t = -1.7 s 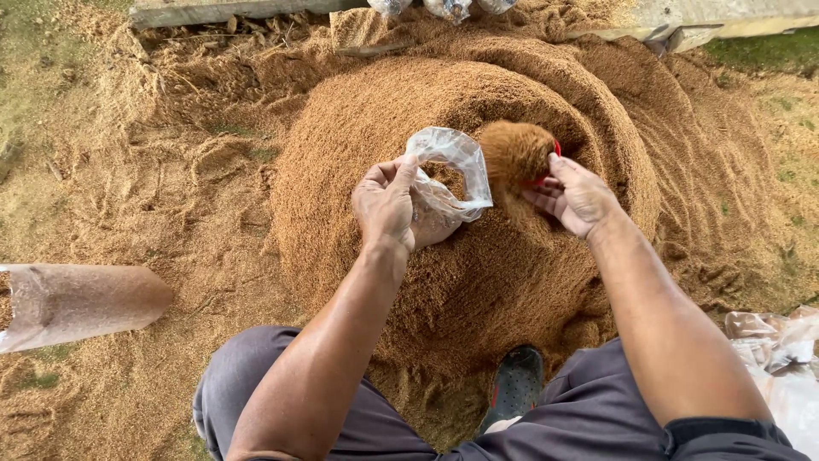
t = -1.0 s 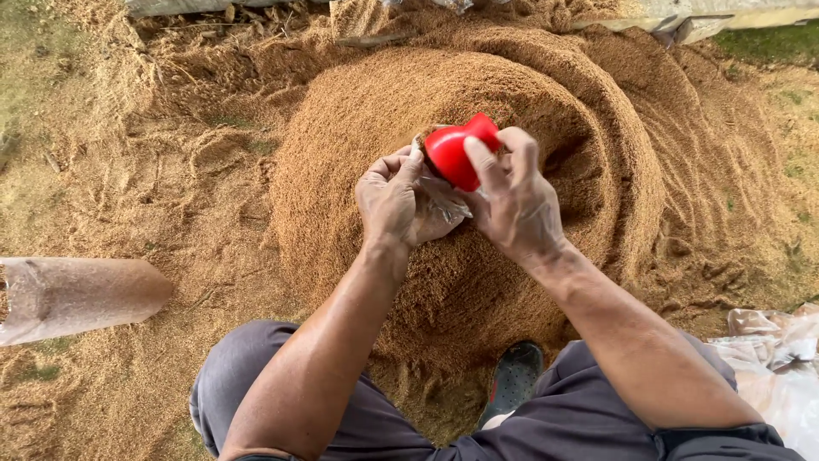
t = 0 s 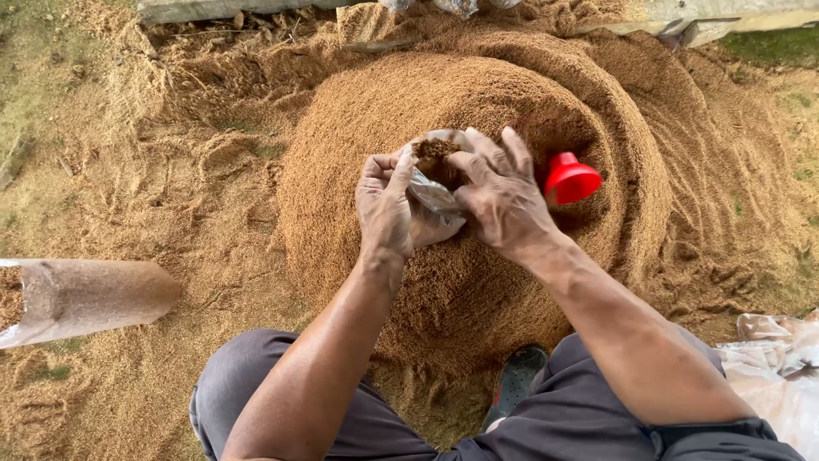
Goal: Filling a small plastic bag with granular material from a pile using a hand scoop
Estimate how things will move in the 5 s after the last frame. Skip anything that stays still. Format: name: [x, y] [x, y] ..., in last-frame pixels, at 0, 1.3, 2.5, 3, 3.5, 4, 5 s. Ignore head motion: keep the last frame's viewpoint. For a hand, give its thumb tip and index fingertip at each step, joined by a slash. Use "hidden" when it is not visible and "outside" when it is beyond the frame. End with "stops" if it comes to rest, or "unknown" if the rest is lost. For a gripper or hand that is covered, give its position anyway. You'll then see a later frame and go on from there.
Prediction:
small clear plastic bag: [436, 187] [446, 178] [451, 186] [453, 179] [445, 186] [449, 187] [458, 187]
red plastic funnel scoop: [571, 179] [571, 179] [571, 179] [571, 179] [571, 179] [571, 179] [587, 117]
left hand: [404, 159]/[401, 171] [405, 201]/[390, 206] [425, 154]/[410, 145] [414, 179]/[415, 165] [410, 170]/[417, 140] [427, 192]/[411, 139] [445, 198]/[426, 182]
right hand: [459, 200]/[460, 188] [444, 201]/[447, 197] [451, 203]/[452, 201] [464, 220]/[456, 208] [478, 193]/[475, 190] [451, 251]/[445, 185] [610, 113]/[606, 85]

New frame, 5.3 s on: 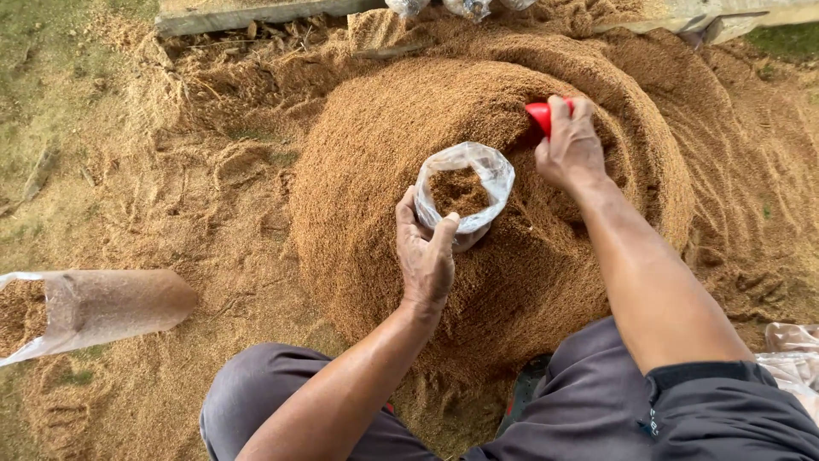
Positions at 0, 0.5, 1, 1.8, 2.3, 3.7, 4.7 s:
red plastic funnel scoop: [546, 117] [544, 165] [554, 128] [545, 123] [578, 181] stops
left hand: [460, 214]/[430, 186] [448, 185]/[435, 194] [435, 183]/[438, 179] [427, 188]/[427, 182] [436, 187]/[433, 191] [434, 188]/[443, 189] [431, 192]/[424, 177]
right hand: [552, 134]/[547, 101] [538, 165]/[541, 157] [548, 136]/[558, 117] [534, 141]/[569, 105] [499, 162]/[491, 174] [454, 233]/[461, 221] [592, 184]/[583, 157]

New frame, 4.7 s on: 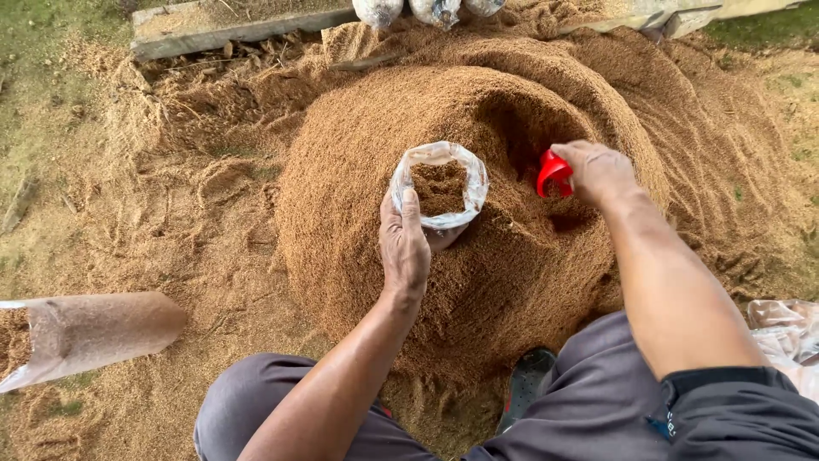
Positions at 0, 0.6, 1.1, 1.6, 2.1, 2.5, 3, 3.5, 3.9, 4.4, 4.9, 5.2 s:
small clear plastic bag: [440, 190] [440, 182] [440, 186] [441, 178] [431, 205] [435, 181] [424, 186] [420, 177] [427, 191] stops
red plastic funnel scoop: [555, 173] [582, 160] [526, 173] [538, 115] [442, 161] [501, 160] [558, 178] [558, 178] [558, 178] [558, 178] [558, 178] [565, 179]
left hand: [406, 194]/[400, 179] [433, 192]/[405, 171] [410, 194]/[394, 160] [409, 173]/[395, 150] [446, 192]/[399, 152] [395, 181]/[389, 155] [380, 179]/[388, 155] [387, 185]/[389, 149] [393, 179]/[387, 176] [397, 192]/[412, 194] stops
right hand: [569, 176]/[558, 151] [591, 174]/[597, 167] [523, 174]/[522, 162] [537, 118]/[535, 102] [447, 184]/[464, 150] [506, 173]/[517, 143] [452, 197]/[460, 205] [418, 234]/[409, 194] [458, 209]/[451, 199] [437, 205]/[428, 194] [552, 104]/[566, 135] [595, 184]/[577, 166]

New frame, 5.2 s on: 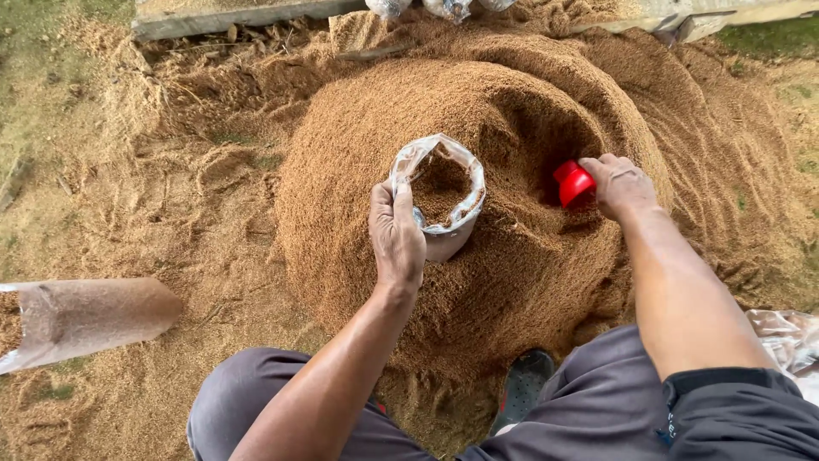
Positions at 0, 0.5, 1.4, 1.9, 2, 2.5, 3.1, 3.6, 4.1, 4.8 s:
small clear plastic bag: [440, 193] [440, 190] [452, 184] [444, 210] [442, 210] [446, 187] [443, 189] [444, 189] [445, 198] [431, 183]
red plastic funnel scoop: [573, 183] [606, 225] [557, 150] [463, 165] [462, 161] [514, 177] [574, 192] stops
left hand: [403, 187]/[417, 196] [408, 188]/[419, 194] [421, 184]/[421, 195] [435, 178]/[426, 187] [424, 178]/[423, 190] [412, 169]/[419, 182] [434, 179]/[417, 191] [428, 176]/[437, 194] [406, 207]/[398, 217] [379, 187]/[386, 200]
right hand: [602, 189]/[585, 170] [607, 236]/[627, 227] [552, 152]/[547, 144] [472, 182]/[468, 143] [470, 185]/[472, 141] [495, 195]/[521, 136] [446, 222]/[449, 210] [453, 215]/[437, 205] [455, 206]/[456, 203] [458, 220]/[472, 217]

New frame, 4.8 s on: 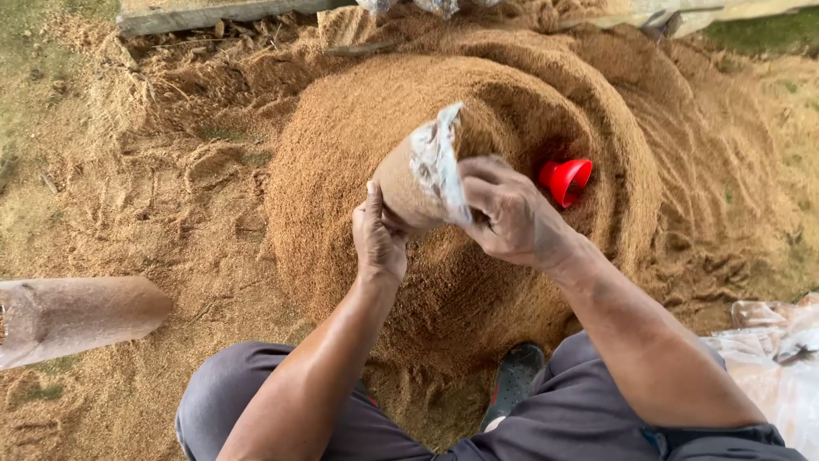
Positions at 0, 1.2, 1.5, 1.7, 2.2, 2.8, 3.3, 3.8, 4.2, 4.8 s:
small clear plastic bag: [422, 177] [437, 198] [435, 221] [429, 225] [429, 224] [419, 223] [416, 222] [418, 213] stops
left hand: [370, 181]/[379, 195] [387, 206]/[386, 209] [429, 183]/[419, 193] [407, 196]/[406, 199] [407, 208]/[413, 215] [401, 191]/[409, 195] [396, 193]/[390, 191] [402, 219]/[407, 209] [382, 190]/[388, 176] [399, 202]/[397, 176]
right hand: [448, 212]/[461, 209] [449, 210]/[466, 220] [436, 234]/[446, 232] [446, 224]/[456, 222] [431, 263]/[429, 229] [425, 236]/[431, 230] [435, 254]/[424, 230] [414, 241]/[420, 231] [445, 221]/[445, 217] [454, 220]/[444, 212]

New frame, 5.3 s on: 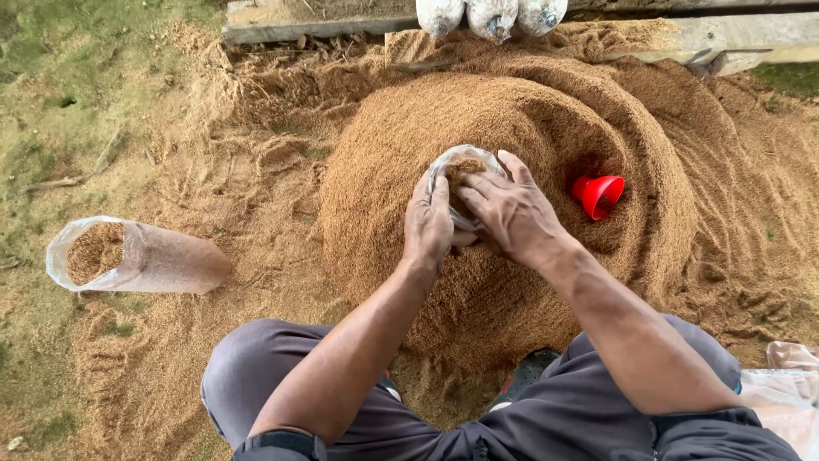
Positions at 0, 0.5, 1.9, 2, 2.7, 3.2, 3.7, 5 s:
red plastic funnel scoop: [598, 195] [598, 195] [555, 171] [563, 157] [468, 145] [544, 175] [603, 194] [603, 194]
left hand: [439, 175]/[439, 167] [436, 171]/[425, 166] [455, 175]/[453, 185] [455, 175]/[454, 185] [455, 176]/[455, 188] [446, 166]/[438, 183] [440, 169]/[441, 174] [442, 169]/[446, 166]
right hand: [472, 226]/[467, 190] [605, 165]/[588, 146] [559, 170]/[556, 169] [566, 156]/[560, 155] [471, 177]/[499, 148] [540, 187]/[568, 170] [496, 161]/[493, 179] [502, 155]/[503, 147]

